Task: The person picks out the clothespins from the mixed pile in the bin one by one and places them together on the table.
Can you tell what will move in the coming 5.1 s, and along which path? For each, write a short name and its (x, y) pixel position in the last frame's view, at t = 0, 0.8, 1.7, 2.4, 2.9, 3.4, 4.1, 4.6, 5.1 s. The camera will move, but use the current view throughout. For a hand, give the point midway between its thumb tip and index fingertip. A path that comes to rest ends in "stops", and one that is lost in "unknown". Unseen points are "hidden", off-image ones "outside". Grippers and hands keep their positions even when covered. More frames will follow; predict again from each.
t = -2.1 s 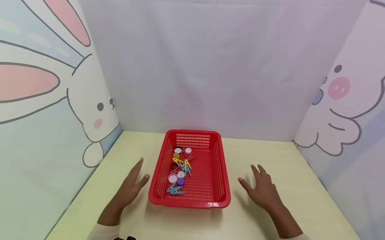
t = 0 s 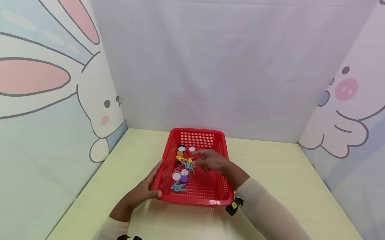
right hand: (191, 162) (192, 168) (194, 177) (194, 176) (191, 175) (191, 176) (191, 177) (191, 177) (193, 172)

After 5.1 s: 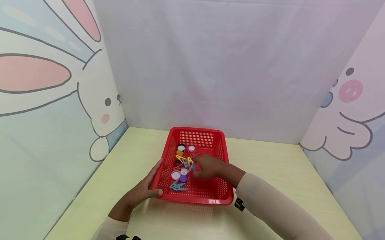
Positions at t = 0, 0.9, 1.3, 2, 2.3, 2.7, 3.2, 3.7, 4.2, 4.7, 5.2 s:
light blue clothespin: (192, 167) (210, 156) (223, 150) (239, 152) (239, 152) (238, 157) (236, 160) stops
right hand: (193, 172) (213, 163) (226, 155) (242, 156) (242, 156) (241, 160) (238, 163) stops

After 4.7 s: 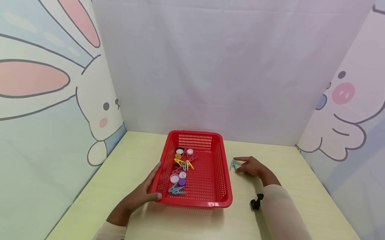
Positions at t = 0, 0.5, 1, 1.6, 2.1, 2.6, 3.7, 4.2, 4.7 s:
right hand: (236, 167) (236, 166) (235, 170) (235, 169) (239, 168) (238, 168) (233, 148) (216, 147) (193, 165)

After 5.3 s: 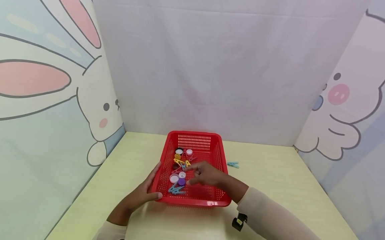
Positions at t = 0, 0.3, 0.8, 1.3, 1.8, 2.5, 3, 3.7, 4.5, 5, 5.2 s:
light blue clothespin: (179, 191) (179, 191) (179, 191) (179, 191) (179, 191) (178, 191) (183, 189) (188, 180) (208, 164) (226, 161) (230, 163)
right hand: (183, 180) (181, 184) (182, 193) (181, 195) (182, 195) (182, 195) (184, 192) (191, 181) (214, 165) (233, 163) (236, 165)

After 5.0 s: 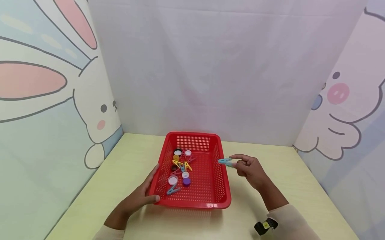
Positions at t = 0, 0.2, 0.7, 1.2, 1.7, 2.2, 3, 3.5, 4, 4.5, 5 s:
light blue clothespin: (225, 162) (229, 164) (236, 167) (236, 169) (234, 172) stops
right hand: (232, 164) (235, 166) (244, 169) (242, 170) (240, 173) (239, 175) (239, 177) (239, 177) (239, 176) (240, 175) (238, 169)

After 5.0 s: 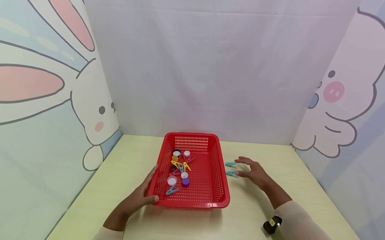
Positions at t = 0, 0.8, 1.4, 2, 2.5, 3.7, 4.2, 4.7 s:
right hand: (236, 169) (217, 159) (201, 158) (184, 169) (179, 181) (178, 195) (177, 199) (178, 198)

